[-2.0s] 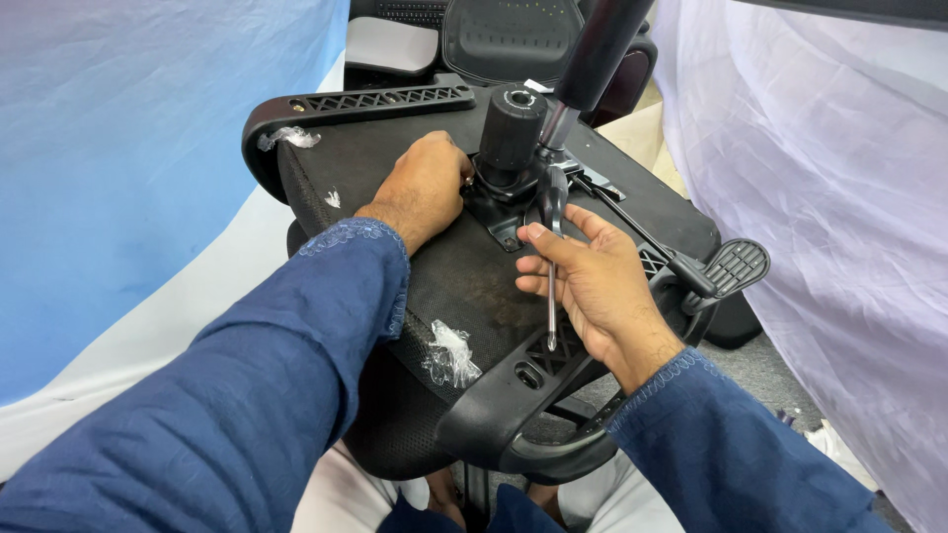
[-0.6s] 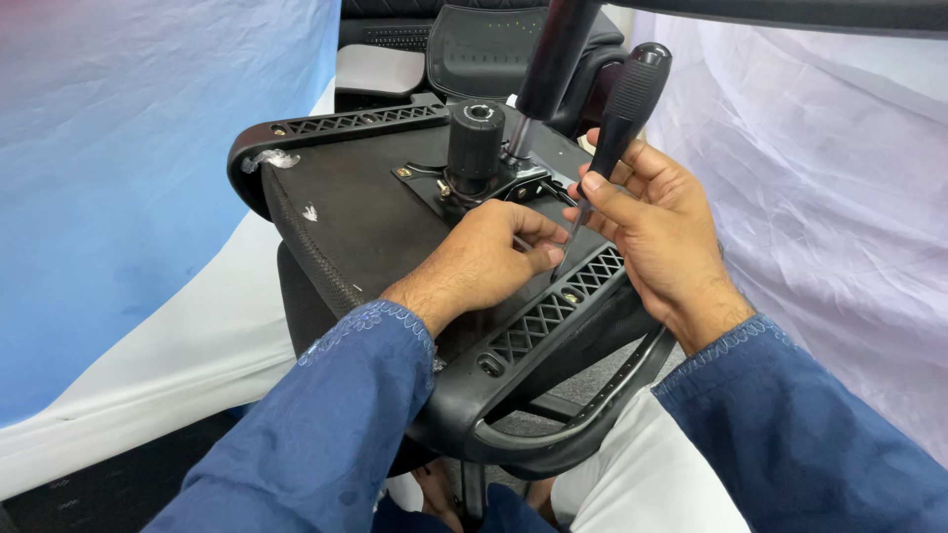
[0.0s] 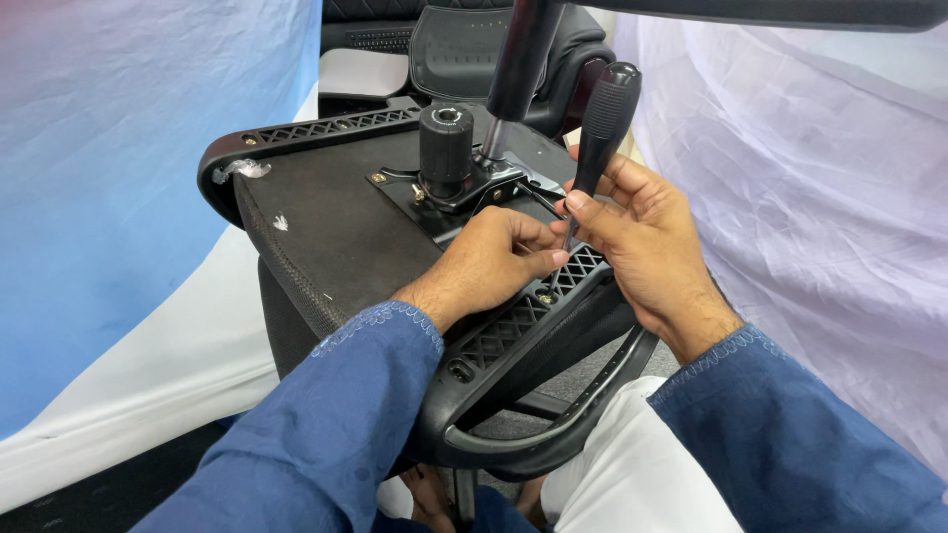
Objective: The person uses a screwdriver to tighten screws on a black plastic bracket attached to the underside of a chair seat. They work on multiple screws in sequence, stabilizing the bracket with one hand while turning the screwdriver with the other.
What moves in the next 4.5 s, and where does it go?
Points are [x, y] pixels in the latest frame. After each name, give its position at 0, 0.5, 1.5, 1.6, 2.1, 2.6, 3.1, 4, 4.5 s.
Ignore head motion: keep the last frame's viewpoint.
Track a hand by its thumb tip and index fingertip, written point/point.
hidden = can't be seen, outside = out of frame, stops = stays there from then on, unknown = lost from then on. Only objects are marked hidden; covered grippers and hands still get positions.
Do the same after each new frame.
right hand: [570, 193]/[566, 149] [571, 196]/[563, 156] [573, 203]/[573, 179] [576, 200]/[578, 179] [576, 192]/[578, 169] [562, 189]/[575, 186] [562, 180]/[561, 154] [581, 183]/[576, 132] [570, 186]/[577, 133]

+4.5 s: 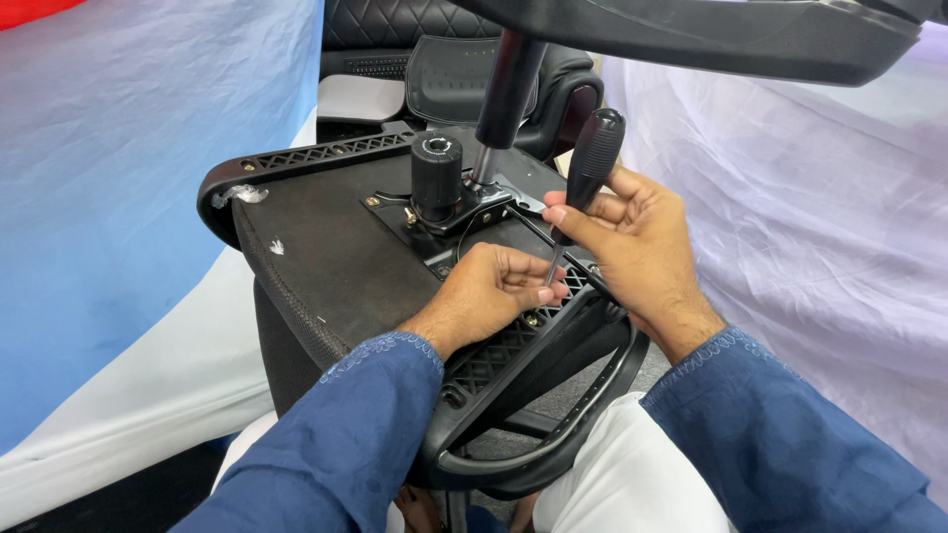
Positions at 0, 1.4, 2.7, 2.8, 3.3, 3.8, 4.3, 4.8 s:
black-handled screwdriver: [572, 215] [576, 214] [588, 215] stops
right hand: [555, 211]/[563, 161] [577, 204]/[571, 165] [570, 210]/[582, 166] [571, 212]/[580, 155] [580, 203]/[583, 159] [581, 200]/[587, 162] [573, 208]/[590, 163] [574, 212]/[581, 180]

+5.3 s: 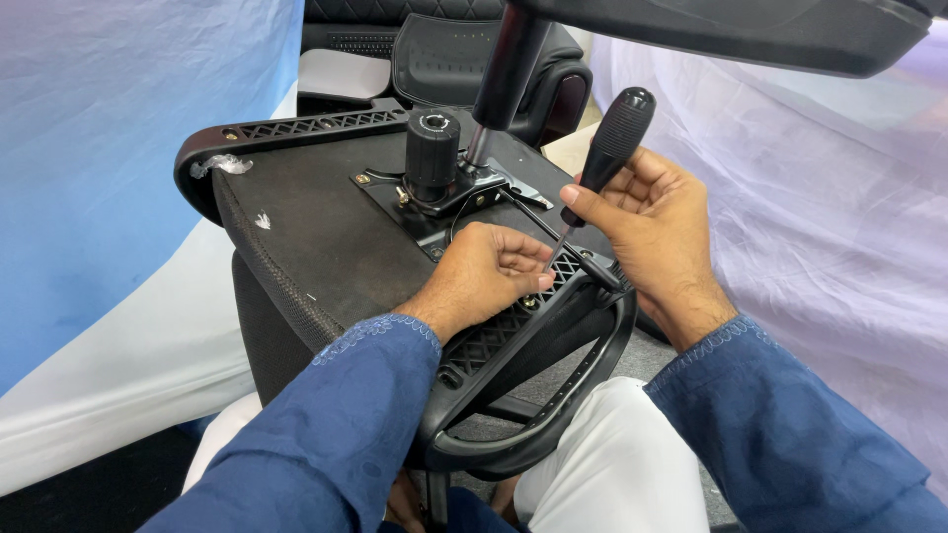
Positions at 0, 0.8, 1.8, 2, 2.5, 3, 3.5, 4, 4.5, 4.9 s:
right hand: [571, 194]/[579, 155] [569, 188]/[581, 142] [572, 181]/[591, 147] [579, 179]/[594, 139] [585, 177]/[586, 155] [577, 179]/[597, 137] [583, 180]/[607, 133] [591, 185]/[610, 135] [578, 184]/[595, 131] [586, 178]/[603, 132]

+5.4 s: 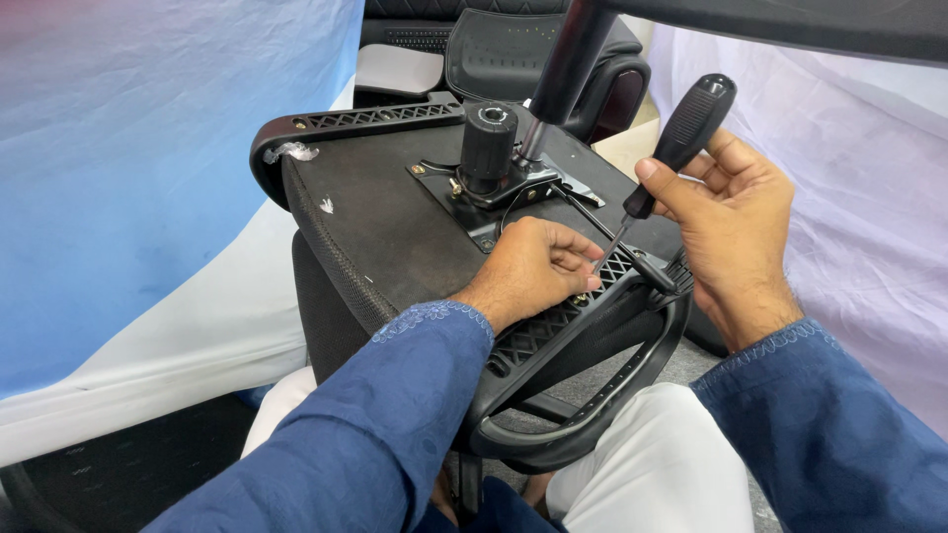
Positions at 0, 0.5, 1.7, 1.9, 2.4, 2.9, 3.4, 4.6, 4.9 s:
black-handled screwdriver: [650, 188] [652, 192] [639, 185] [652, 174] [619, 208] [618, 239] [618, 249] [619, 255] [620, 257]
left hand: [593, 283]/[596, 260] [597, 283]/[599, 260] [589, 309]/[587, 276] [585, 310]/[585, 296] [590, 293]/[580, 289] [585, 314]/[583, 296] [583, 302]/[576, 284] [599, 298]/[576, 288] [589, 306]/[579, 278]
right hand: [645, 166]/[659, 126] [638, 172]/[663, 131] [630, 180]/[642, 136] [645, 158]/[656, 126] [616, 189]/[643, 155] [612, 210]/[619, 196] [607, 223]/[618, 209] [595, 233]/[608, 218] [595, 236]/[607, 221]

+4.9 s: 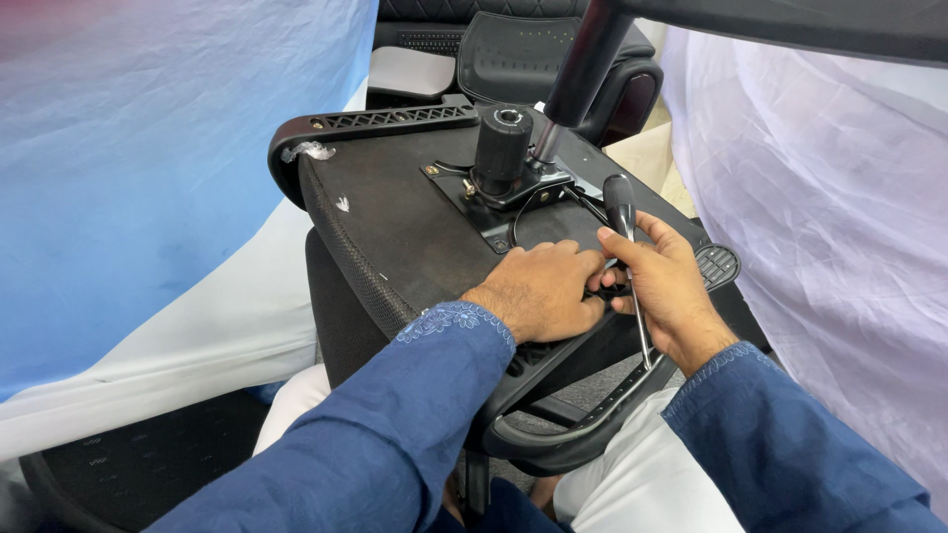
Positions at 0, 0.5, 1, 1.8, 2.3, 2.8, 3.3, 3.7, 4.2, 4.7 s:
black-handled screwdriver: [627, 256] [626, 257] [624, 258] [621, 260] [612, 257] [579, 253] [576, 252] [594, 241] [612, 214] [614, 194]
brass screw: hidden hidden hidden hidden [507, 239] [457, 187] stops
left hand: [597, 304]/[586, 277] [603, 302]/[581, 281] [611, 299]/[580, 277] [603, 280]/[572, 285] [502, 243]/[492, 233] [453, 180]/[457, 180] [446, 173]/[449, 161] [534, 226]/[509, 207] [616, 296]/[589, 280] [626, 284]/[603, 290]
right hand: [602, 235]/[614, 220] [598, 236]/[611, 220] [597, 237]/[611, 220] [601, 228]/[602, 223] [593, 225]/[590, 225] [555, 227]/[559, 215] [554, 231]/[558, 219] [568, 238]/[573, 217] [605, 209]/[597, 198] [609, 191]/[598, 165]

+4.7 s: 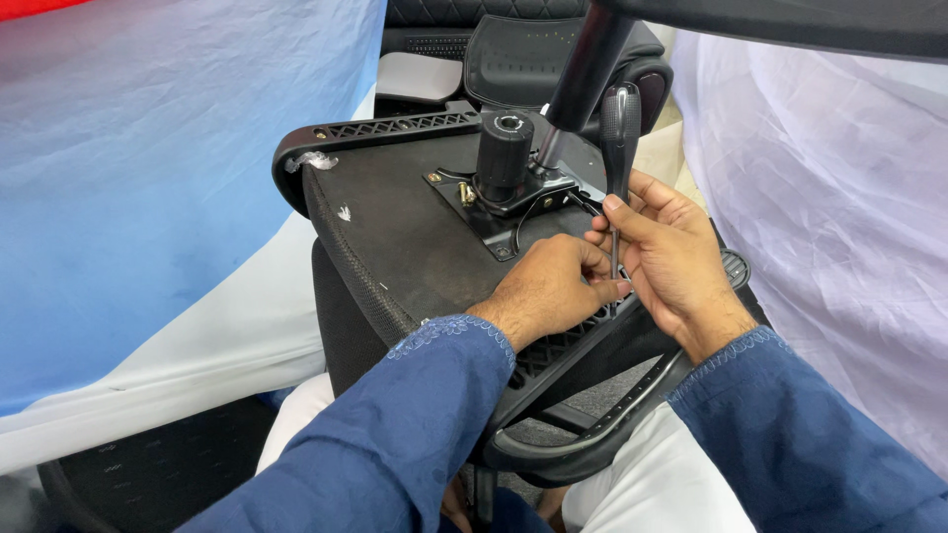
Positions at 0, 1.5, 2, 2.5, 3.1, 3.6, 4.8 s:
black-handled screwdriver: [616, 200] [619, 218] [618, 217] [615, 215] [620, 184] [662, 169] [664, 174]
left hand: [630, 291]/[607, 297] [588, 272]/[574, 276] [596, 268]/[574, 276] [587, 261]/[576, 272] [600, 259]/[598, 255] [636, 238]/[633, 226] [644, 236]/[642, 228]
right hand: [610, 198]/[600, 171] [624, 211]/[611, 218] [618, 211]/[605, 208] [617, 211]/[606, 206] [612, 192]/[606, 164] [654, 179]/[652, 144] [653, 184]/[653, 148]

